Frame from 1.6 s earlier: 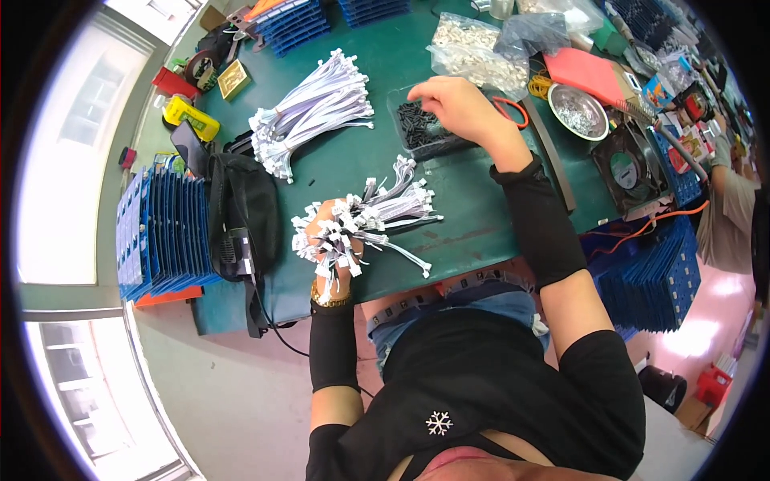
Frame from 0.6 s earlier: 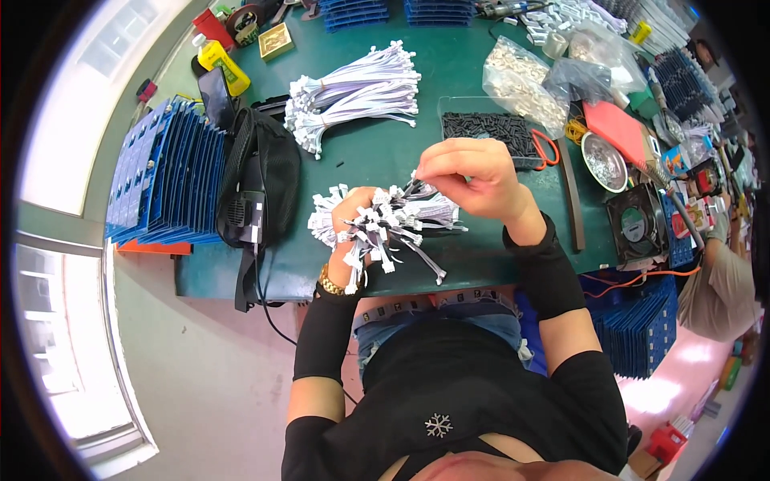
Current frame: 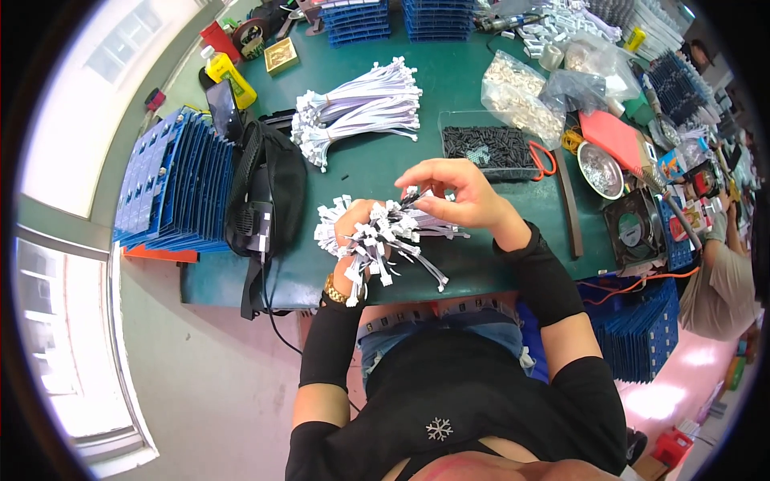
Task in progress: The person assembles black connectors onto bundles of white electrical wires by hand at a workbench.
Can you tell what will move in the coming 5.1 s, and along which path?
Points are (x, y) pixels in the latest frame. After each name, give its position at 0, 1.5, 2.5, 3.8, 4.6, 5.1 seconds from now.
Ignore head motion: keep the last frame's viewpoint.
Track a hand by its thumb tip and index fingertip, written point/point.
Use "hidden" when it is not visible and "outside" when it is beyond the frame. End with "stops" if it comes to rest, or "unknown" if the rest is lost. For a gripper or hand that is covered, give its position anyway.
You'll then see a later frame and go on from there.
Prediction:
bundle of white wires with connectors: (380, 228) (374, 236) (364, 246) (364, 250) (333, 248) (306, 267)
left hand: (393, 217)/(388, 212) (389, 213)/(386, 205) (360, 224)/(364, 209) (390, 251)/(374, 208) (316, 218)/(328, 224) (268, 235)/(282, 240)
right hand: (420, 210)/(403, 187) (408, 207)/(403, 200) (376, 238)/(357, 224) (367, 235)/(358, 227) (375, 175)/(369, 164) (349, 182)/(345, 174)

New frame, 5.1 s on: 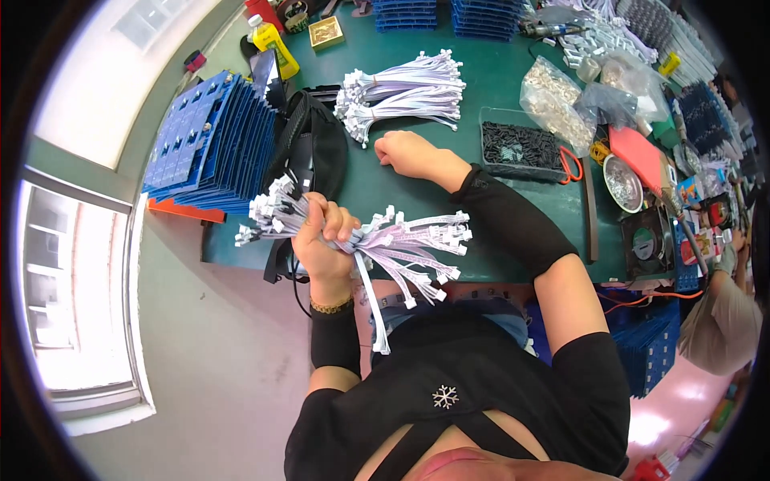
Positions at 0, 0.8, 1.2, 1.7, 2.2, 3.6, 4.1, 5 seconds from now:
bundle of white wires with connectors: (343, 237) (397, 204) (405, 191) (423, 179) (427, 193) (427, 193) (434, 194) (434, 195)
small black connector sleeve: hidden hidden hidden (464, 123) (458, 147) (443, 161) (444, 173) hidden
left hand: (310, 202)/(323, 208) (393, 159)/(404, 161) (405, 158)/(416, 156) (434, 151)/(432, 144) (445, 178)/(445, 168) (447, 176)/(443, 170) (448, 181)/(445, 171) (445, 189)/(446, 176)
right hand: (386, 164)/(383, 156) (409, 162)/(394, 144) (428, 141)/(417, 120) (473, 129)/(477, 118) (468, 147)/(476, 134) (456, 168)/(467, 109) (458, 178)/(485, 108) (505, 134)/(502, 127)

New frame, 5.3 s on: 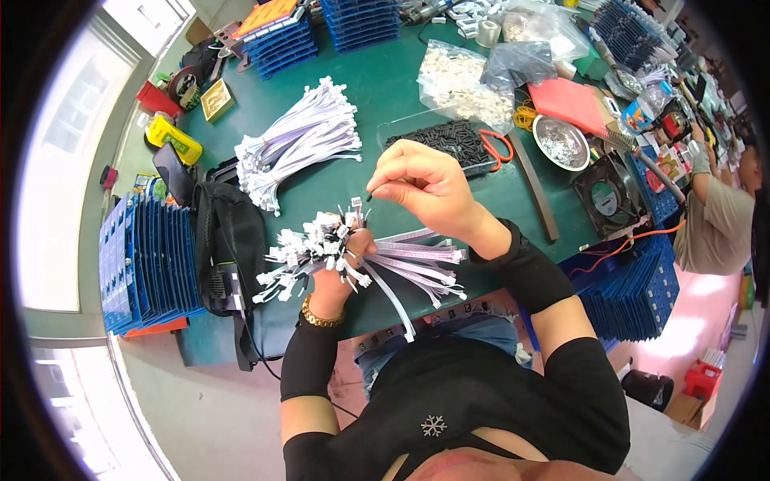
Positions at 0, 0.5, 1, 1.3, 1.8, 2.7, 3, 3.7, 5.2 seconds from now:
bundle of white wires with connectors: (351, 251) (353, 252) (361, 252) (354, 252) (354, 251) (348, 246) (349, 246) (344, 245) (332, 253)
small black connector sleeve: (369, 197) (366, 204) (374, 220) (373, 227) hidden hidden hidden hidden hidden
left hand: (368, 237)/(364, 235) (364, 232)/(363, 233) (377, 241)/(380, 247) (372, 237)/(373, 236) (369, 238)/(368, 232) (369, 230)/(363, 222) (364, 229)/(363, 225) (360, 225)/(354, 225) (339, 227)/(353, 211)
right hand: (377, 192)/(373, 187) (376, 202)/(373, 195) (385, 220)/(382, 211) (384, 229)/(377, 221) (391, 228)/(380, 221) (364, 224)/(365, 211) (374, 213)/(372, 206) (371, 219)/(366, 209) (412, 199)/(402, 192)

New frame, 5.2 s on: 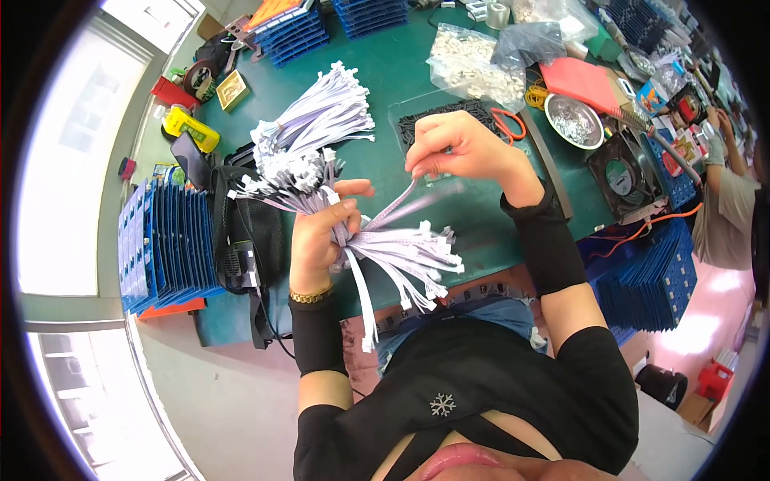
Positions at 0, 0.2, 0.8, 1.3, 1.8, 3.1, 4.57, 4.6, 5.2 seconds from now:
bundle of white wires with connectors: (343, 228) (347, 231) (356, 229) (354, 226) (344, 231) (354, 231) (363, 226) (364, 226) (367, 220)
small black connector sleeve: hidden hidden hidden hidden hidden (391, 187) (377, 202) (378, 200) hidden
left hand: (349, 203)/(363, 187) (361, 206)/(377, 187) (367, 212)/(379, 189) (368, 206)/(371, 180) (347, 210)/(358, 204) (377, 210)/(377, 209) (377, 210)/(378, 201) (379, 211)/(379, 200) (382, 203)/(351, 173)
right hand: (420, 174)/(410, 167) (402, 177)/(388, 170) (367, 192)/(344, 151) (361, 185)/(349, 112) (391, 132)/(385, 114) (398, 183)/(393, 176) (395, 196)/(364, 161) (395, 198)/(364, 158) (387, 192)/(355, 160)

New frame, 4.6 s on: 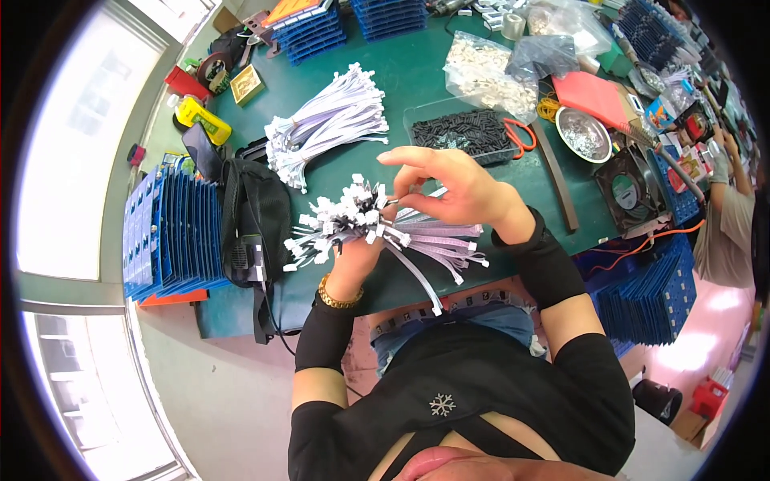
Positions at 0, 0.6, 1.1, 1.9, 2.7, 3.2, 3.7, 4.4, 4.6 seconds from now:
small black connector sleeve: hidden hidden hidden hidden (392, 175) (388, 178) (394, 183) (392, 198) (392, 199)
left hand: (391, 213)/(392, 201) (395, 205)/(366, 173) (373, 210)/(367, 188) (370, 210)/(375, 200) (367, 209)/(374, 200) (372, 209)/(376, 198) (378, 210)/(372, 206) (373, 214)/(372, 203) (374, 218)/(378, 208)
right hand: (409, 200)/(384, 158) (401, 194)/(372, 160) (403, 190)/(370, 171) (475, 132)/(470, 129) (403, 180)/(395, 171) (402, 181)/(393, 174) (403, 178)/(395, 173) (407, 196)/(379, 166) (408, 200)/(383, 137)

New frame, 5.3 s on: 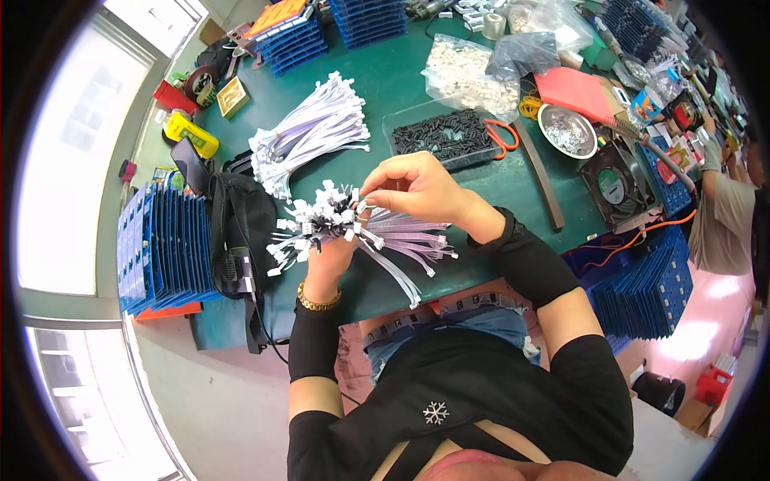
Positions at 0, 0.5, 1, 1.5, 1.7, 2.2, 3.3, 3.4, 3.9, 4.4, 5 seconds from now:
bundle of white wires with connectors: (353, 226) (362, 233) (351, 236) (350, 236) (350, 237) (335, 234) (333, 236) (333, 235) (289, 218) (292, 208) (289, 216)
left hand: (362, 210)/(358, 218) (367, 223)/(367, 218) (362, 224)/(363, 217) (371, 228)/(370, 215) (370, 222)/(361, 208) (328, 206)/(334, 199) (324, 217)/(345, 192) (319, 203)/(335, 186) (261, 194)/(274, 188) (274, 201)/(280, 190) (267, 200)/(279, 198)
right hand: (373, 201)/(366, 194) (383, 206)/(374, 199) (370, 205)/(372, 199) (351, 201)/(343, 197) (342, 196)/(332, 194) (411, 205)/(407, 193) (343, 142)/(334, 126) (356, 128)/(341, 128) (368, 216)/(343, 194) (327, 246)/(325, 209) (354, 253)/(347, 235)

